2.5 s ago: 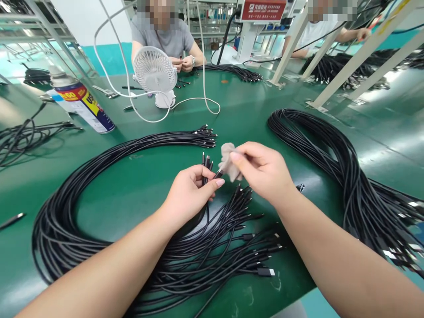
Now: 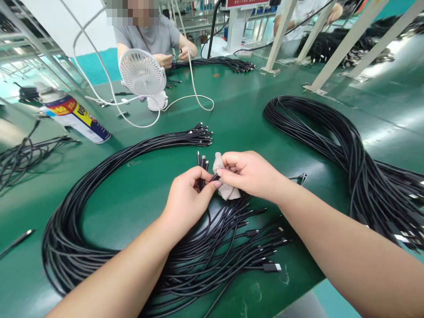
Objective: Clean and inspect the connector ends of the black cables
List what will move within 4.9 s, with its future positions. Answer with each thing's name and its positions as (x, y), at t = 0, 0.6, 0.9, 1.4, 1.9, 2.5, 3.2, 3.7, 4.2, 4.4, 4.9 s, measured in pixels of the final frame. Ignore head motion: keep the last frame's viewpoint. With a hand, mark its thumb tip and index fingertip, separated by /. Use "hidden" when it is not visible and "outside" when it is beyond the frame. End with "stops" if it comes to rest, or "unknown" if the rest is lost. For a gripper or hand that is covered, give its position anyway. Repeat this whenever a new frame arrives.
grey cleaning cloth: (224, 178) (234, 166) (221, 177) (225, 174) (215, 175) (219, 180) (223, 167) (225, 180) (241, 184) (248, 185) (221, 163)
bundle of black cables: (64, 234) (64, 229) (64, 228) (66, 227) (62, 228) (61, 227) (62, 225) (63, 225) (62, 227) (62, 226) (58, 228)
left hand: (219, 182)/(212, 187) (220, 184)/(216, 187) (221, 181)/(214, 185) (221, 180)/(212, 184) (221, 178)/(213, 182) (221, 178)/(213, 180) (222, 176)/(214, 179) (223, 178)/(218, 176) (221, 182)/(221, 173) (220, 180)/(222, 175) (227, 185)/(205, 187)
right hand: (218, 174)/(223, 179) (226, 158)/(226, 161) (216, 175)/(221, 179) (217, 162)/(231, 170) (213, 171)/(215, 176) (218, 170)/(219, 178) (222, 157)/(223, 166) (217, 162)/(227, 171) (232, 167)/(239, 178) (239, 171)/(249, 180) (217, 173)/(216, 169)

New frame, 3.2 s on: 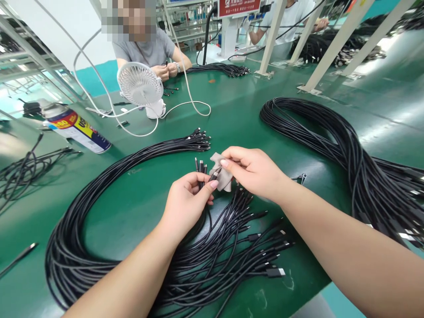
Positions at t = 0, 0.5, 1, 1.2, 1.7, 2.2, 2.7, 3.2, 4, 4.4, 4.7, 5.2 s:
grey cleaning cloth: (222, 172) (225, 184) (241, 187) (248, 188) (220, 168) (225, 182) (226, 188) (227, 179) (225, 170) (222, 170) (223, 175) (231, 159)
left hand: (221, 181)/(213, 184) (222, 183)/(218, 181) (221, 186)/(220, 178) (220, 185)/(222, 180) (227, 190)/(205, 193) (225, 187)/(211, 188) (230, 196)/(213, 191) (225, 185)/(213, 182) (225, 180)/(222, 190) (226, 183)/(217, 191) (225, 184)/(216, 190) (220, 180)/(214, 187)
right hand: (220, 162)/(222, 171) (216, 167)/(226, 176) (231, 171)/(239, 182) (239, 174)/(249, 183) (216, 178)/(215, 174) (215, 184)/(226, 181) (216, 190)/(219, 188) (218, 180)/(225, 175) (225, 158)/(229, 173) (218, 161)/(224, 169) (216, 165)/(222, 170) (230, 149)/(238, 158)

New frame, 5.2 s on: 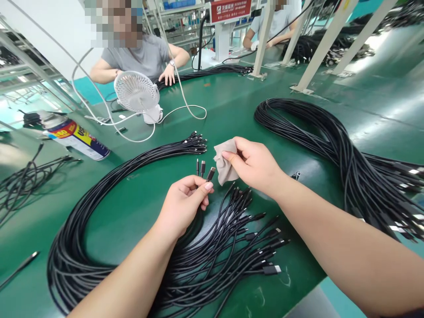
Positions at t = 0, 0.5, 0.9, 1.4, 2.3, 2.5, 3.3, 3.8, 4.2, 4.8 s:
grey cleaning cloth: (225, 161) (220, 178) (225, 186) (226, 168) (223, 155) (215, 171) (223, 159) (218, 180) (217, 177) (220, 165)
bundle of black cables: (68, 245) (69, 241) (69, 243) (64, 244) (63, 241) (62, 242) (56, 243) (61, 241) (58, 244) (60, 245)
left hand: (215, 181)/(210, 188) (218, 183)/(212, 192) (219, 183)/(217, 194) (218, 179)/(213, 192) (215, 180)/(213, 195) (212, 176)/(211, 191) (214, 178)/(210, 180) (218, 180)/(213, 193) (217, 179)/(211, 194) (218, 181)/(215, 191)
right hand: (224, 151)/(232, 159) (211, 170)/(217, 179) (216, 173)/(228, 184) (219, 159)/(219, 163) (220, 148)/(220, 155) (215, 152)/(209, 166) (228, 139)/(219, 148) (209, 168)/(213, 176) (212, 164)/(213, 170) (225, 154)/(240, 168)

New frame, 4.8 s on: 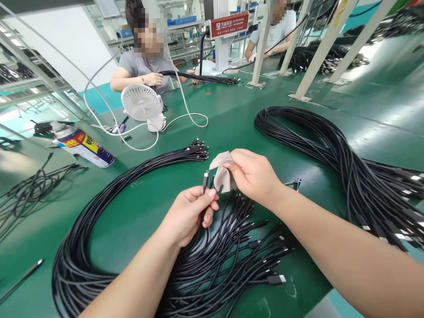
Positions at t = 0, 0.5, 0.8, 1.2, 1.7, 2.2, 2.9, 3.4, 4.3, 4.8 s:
grey cleaning cloth: (223, 172) (221, 181) (219, 174) (226, 163) (224, 177) (227, 182) (226, 179) (229, 164) (224, 164) (251, 149)
bundle of black cables: (73, 250) (73, 248) (75, 246) (75, 247) (74, 244) (74, 246) (72, 248) (76, 244) (81, 244) (74, 246)
left hand: (221, 187)/(218, 197) (224, 192)/(212, 199) (224, 192)/(212, 199) (222, 190)/(212, 198) (225, 192)/(222, 204) (220, 186)/(212, 190) (225, 189)/(220, 197) (221, 189)/(216, 196) (226, 196)/(216, 200) (225, 191)/(217, 197)
right hand: (227, 161)/(242, 175) (213, 177)/(214, 180) (221, 173)/(225, 180) (227, 163)/(230, 170) (212, 183)/(211, 182) (212, 180)/(215, 181) (216, 174)/(216, 176) (226, 160)/(226, 166) (223, 167)/(229, 174) (237, 169)/(238, 160)

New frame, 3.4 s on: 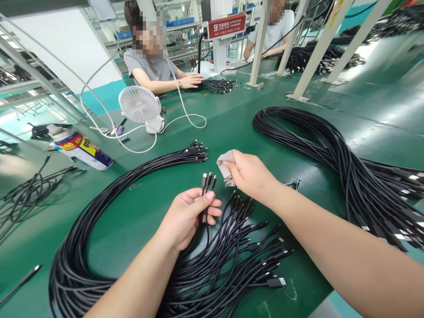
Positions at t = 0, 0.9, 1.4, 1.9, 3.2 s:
grey cleaning cloth: (227, 167) (220, 167) (245, 151) hidden (247, 156)
bundle of black cables: (70, 253) (75, 252) (68, 254) (54, 278) outside
left hand: (219, 192)/(214, 198) (224, 199)/(214, 202) (223, 194)/(216, 200) (220, 227)/(223, 226) outside/(131, 292)
right hand: (224, 162)/(224, 168) (221, 169)/(227, 176) (236, 170)/(237, 161) unknown

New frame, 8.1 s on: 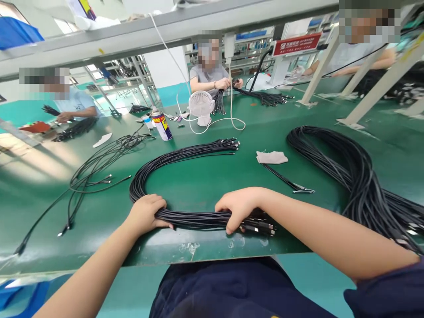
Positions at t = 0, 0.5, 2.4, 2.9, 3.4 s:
bundle of black cables: (138, 187) (136, 189) (169, 183) stops
right hand: (233, 237)/(224, 226) (233, 220)/(222, 216) (293, 114)/(293, 117) (301, 122)/(293, 127) unknown

